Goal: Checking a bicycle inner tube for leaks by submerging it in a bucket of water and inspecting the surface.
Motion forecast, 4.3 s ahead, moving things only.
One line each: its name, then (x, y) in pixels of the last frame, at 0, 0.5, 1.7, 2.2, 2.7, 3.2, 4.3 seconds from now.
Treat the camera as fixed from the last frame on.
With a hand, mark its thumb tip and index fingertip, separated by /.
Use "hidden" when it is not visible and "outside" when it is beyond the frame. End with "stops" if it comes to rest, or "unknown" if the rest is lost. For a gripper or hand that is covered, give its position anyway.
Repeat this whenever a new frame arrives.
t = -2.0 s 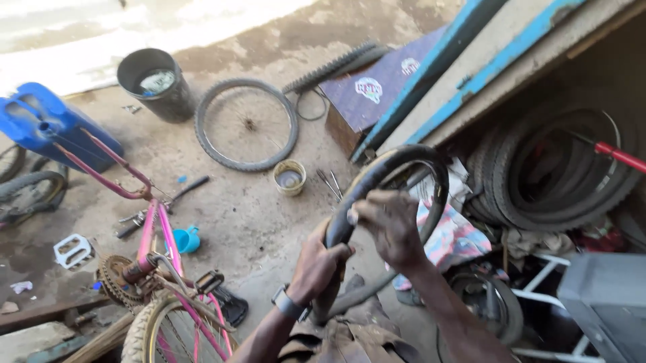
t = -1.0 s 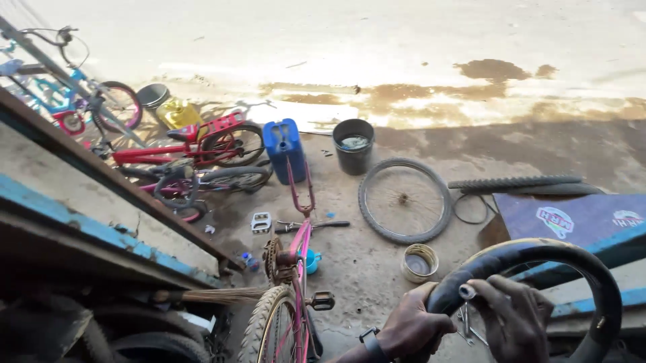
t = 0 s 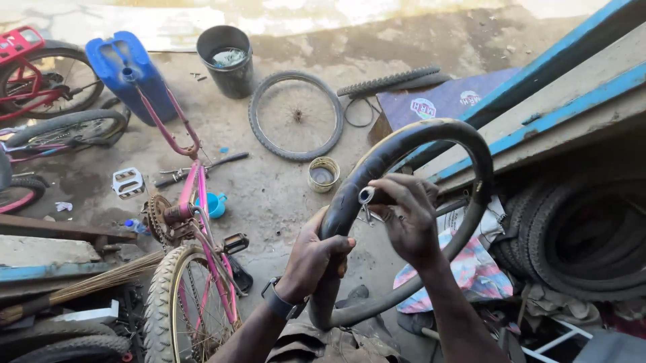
black bicycle inner tube: (357, 183) (392, 192) (419, 194) (422, 198) (426, 197) (413, 187) (431, 200)
small metal cylinder wrapped in sandpaper: (372, 196) (371, 233) (420, 222) (408, 237) (417, 228) (427, 209) (434, 231)
left hand: (354, 240)/(351, 220) (373, 256)/(367, 238) (398, 261)/(394, 245) (402, 257)/(396, 240) (402, 256)/(395, 242) (393, 243)/(384, 231) (408, 253)/(402, 238)
right hand: (364, 206)/(369, 183) (379, 225)/(378, 217) (415, 228)/(415, 222) (413, 230)/(411, 220) (425, 221)/(419, 216) (420, 212)/(426, 193) (429, 229)/(439, 219)

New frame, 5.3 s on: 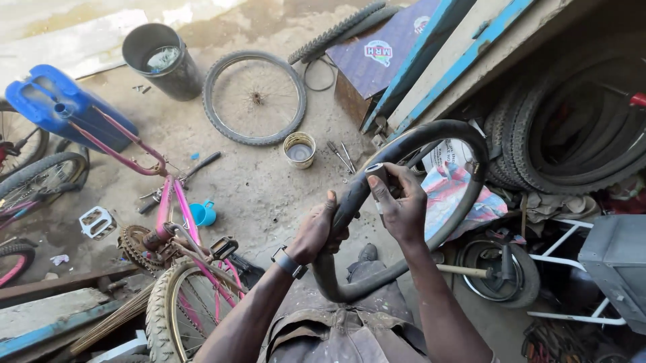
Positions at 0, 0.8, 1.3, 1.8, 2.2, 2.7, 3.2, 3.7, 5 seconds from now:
black bicycle inner tube: (365, 176) (348, 165) (347, 170) (349, 165) (342, 166) (338, 152) (338, 147) (394, 121) (373, 141)
small metal cylinder wrapped in sandpaper: (378, 177) (349, 201) (391, 191) (361, 205) (374, 205) (363, 186) (367, 201) (444, 167) (457, 142)
left hand: (335, 186)/(341, 223) (325, 191)/(340, 216) (318, 194)/(348, 210) (318, 198)/(342, 226) (319, 200)/(340, 227) (312, 197)/(343, 215) (307, 183)/(331, 204) (360, 135)/(362, 164) (312, 179)/(307, 148)
right hand: (373, 177)/(380, 169) (347, 200)/(353, 184) (398, 167)/(376, 157) (373, 186)/(348, 180) (390, 192)/(373, 182) (375, 173)/(354, 160) (369, 182)/(359, 174) (442, 174)/(441, 155) (442, 129)/(457, 115)

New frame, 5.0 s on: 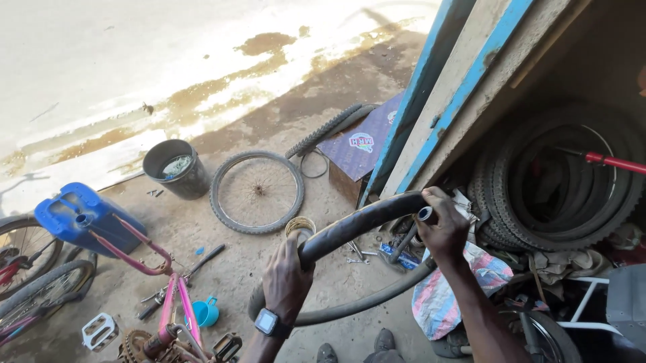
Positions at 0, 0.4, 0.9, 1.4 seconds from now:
black bicycle inner tube: (358, 222) (310, 234) (283, 225) (315, 231)
small metal cylinder wrapped in sandpaper: (428, 216) (418, 318) (402, 340) (373, 259)
left hand: (309, 261)/(303, 234) (303, 271)/(292, 261) (279, 267)/(269, 263) (298, 254)/(295, 248)
right hand: (413, 206)/(423, 193) (402, 325)/(411, 314) (397, 350)/(392, 338) (364, 260)/(360, 255)

